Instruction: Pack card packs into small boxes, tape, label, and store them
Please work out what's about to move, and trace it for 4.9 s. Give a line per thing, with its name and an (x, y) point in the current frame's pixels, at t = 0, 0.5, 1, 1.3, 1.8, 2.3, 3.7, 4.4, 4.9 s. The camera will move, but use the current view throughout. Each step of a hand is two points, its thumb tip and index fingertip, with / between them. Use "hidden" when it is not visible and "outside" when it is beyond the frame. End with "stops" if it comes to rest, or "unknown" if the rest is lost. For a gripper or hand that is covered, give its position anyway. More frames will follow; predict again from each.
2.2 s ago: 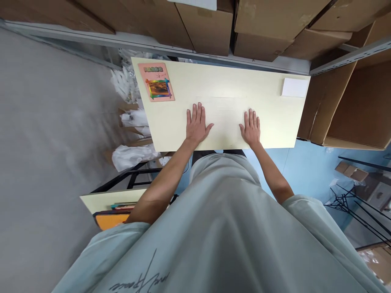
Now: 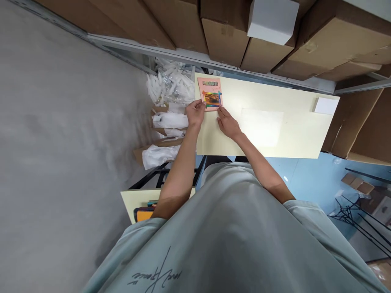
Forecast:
translucent wrapping sheet: (261, 128) (261, 128) (261, 128) (261, 128) (264, 127) (253, 119) (256, 129) (262, 129) (256, 130)
pink card pack: (211, 94) (250, 123) (252, 127) (252, 127) (254, 126) (254, 120) (256, 129) (262, 129) (256, 130)
left hand: (206, 100)/(204, 102) (243, 130)/(241, 130) (244, 133)/(244, 133) (245, 130)/(240, 130) (249, 130)/(249, 127) (249, 127)/(246, 131) (245, 129)/(244, 129) (257, 135)/(256, 133) (251, 138)/(254, 138)
right hand: (216, 117)/(214, 109) (254, 130)/(254, 131) (257, 133)/(256, 133) (273, 129)/(274, 128) (274, 127)/(274, 126) (246, 134)/(245, 123) (264, 126)/(264, 128) (266, 131)/(260, 133) (262, 137)/(259, 137)

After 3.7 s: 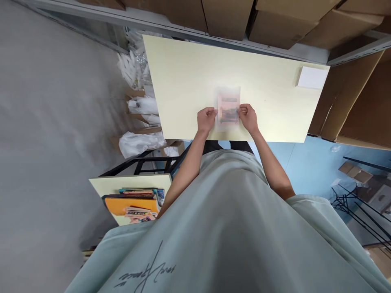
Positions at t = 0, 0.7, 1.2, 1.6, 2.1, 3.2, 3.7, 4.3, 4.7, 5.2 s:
translucent wrapping sheet: (228, 110) (231, 107) (229, 111) (228, 112) (229, 111) (173, 70) (172, 68) (166, 65) stops
pink card pack: (228, 110) (231, 108) (229, 111) (230, 112) (230, 111) (174, 74) (171, 68) (166, 66) stops
left hand: (217, 111)/(216, 111) (227, 115)/(228, 114) (225, 121)/(229, 122) (225, 122)/(228, 122) (223, 119)/(224, 115) (163, 76)/(163, 73) (161, 68)/(160, 69) (143, 183)/(138, 179) (144, 263)/(143, 258) outside
right hand: (236, 105)/(239, 108) (237, 111)/(232, 114) (237, 119)/(235, 120) (238, 119)/(235, 120) (237, 119)/(232, 119) (183, 80)/(186, 67) (179, 75)/(183, 66) (167, 137)/(167, 125) (147, 247)/(145, 234) outside/(141, 289)

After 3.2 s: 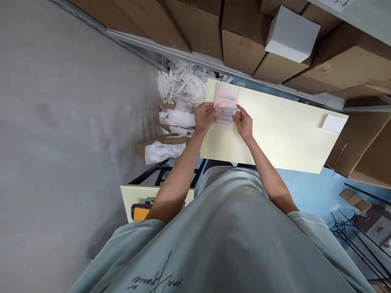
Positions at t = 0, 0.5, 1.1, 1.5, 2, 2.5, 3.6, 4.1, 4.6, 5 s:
small cardboard box with white label: hidden hidden (128, 287) (128, 287) (128, 287) (127, 289) (183, 206) (262, 155) (276, 133) (287, 140)
left hand: (216, 108)/(216, 106) (215, 102)/(213, 101) (190, 199)/(186, 195) (173, 278)/(171, 271) outside outside outside/(166, 276) (241, 187)/(229, 182) (259, 147)/(257, 139) (264, 147)/(260, 137)
right hand: (232, 113)/(234, 103) (228, 109)/(231, 101) (221, 162)/(219, 151) (183, 261)/(179, 247) outside outside (225, 249)/(228, 213) (313, 184)/(315, 174) (310, 158)/(312, 149) (331, 174)/(321, 162)

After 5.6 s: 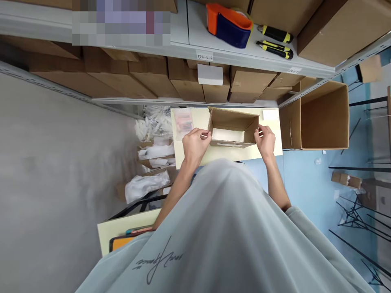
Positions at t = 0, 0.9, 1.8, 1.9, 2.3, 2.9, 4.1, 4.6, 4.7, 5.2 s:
orange and blue tape dispenser: (229, 26) (229, 26) (229, 26) (229, 26) (229, 26) (229, 26) (225, 23) (233, 111) (235, 115) (231, 134)
left hand: (207, 134)/(210, 135) (228, 130)/(221, 119) (222, 123)/(213, 116) (217, 125)/(211, 122) (217, 117)/(211, 117) (215, 122)/(210, 123) (222, 62)/(224, 49) (230, 129)/(227, 127) (231, 133)/(228, 131) (218, 123)/(217, 121)
right hand: (256, 130)/(254, 127) (254, 122)/(254, 120) (250, 123)/(251, 123) (250, 124)/(250, 124) (247, 117)/(248, 117) (243, 124)/(243, 122) (229, 42)/(233, 28) (231, 124)/(225, 121) (231, 128)/(224, 128) (233, 143)/(227, 136)

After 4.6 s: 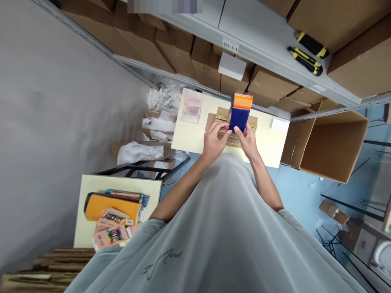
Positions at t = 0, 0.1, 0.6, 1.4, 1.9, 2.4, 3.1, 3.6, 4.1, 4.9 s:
small cardboard box with white label: (227, 125) (227, 125) (227, 125) (227, 125) (227, 125) (227, 125) (226, 119) (237, 123) (240, 125) (236, 126)
orange and blue tape dispenser: (240, 112) (241, 117) (231, 135) (230, 138) (243, 140) (249, 125) (247, 127) (245, 127) (254, 132) (264, 137)
left hand: (232, 129)/(230, 126) (231, 133)/(230, 130) (221, 119)/(221, 117) (226, 124)/(225, 127) (209, 116)/(207, 119) (205, 114)/(204, 116) (215, 118)/(211, 115) (219, 120)/(217, 119) stops
right hand: (234, 125)/(231, 119) (233, 128)/(227, 126) (230, 144)/(228, 135) (229, 148)/(230, 146) (245, 148)/(248, 149) (246, 130)/(252, 128) stops

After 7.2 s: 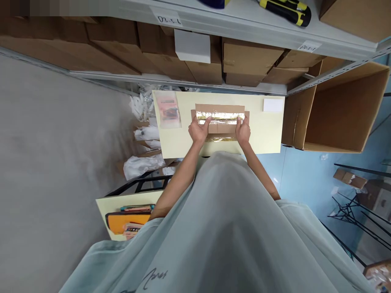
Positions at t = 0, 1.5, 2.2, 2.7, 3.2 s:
left hand: (211, 116)/(203, 118) (200, 117)/(201, 116) (196, 126)/(198, 123) (190, 122)/(195, 126) (189, 131)/(185, 127)

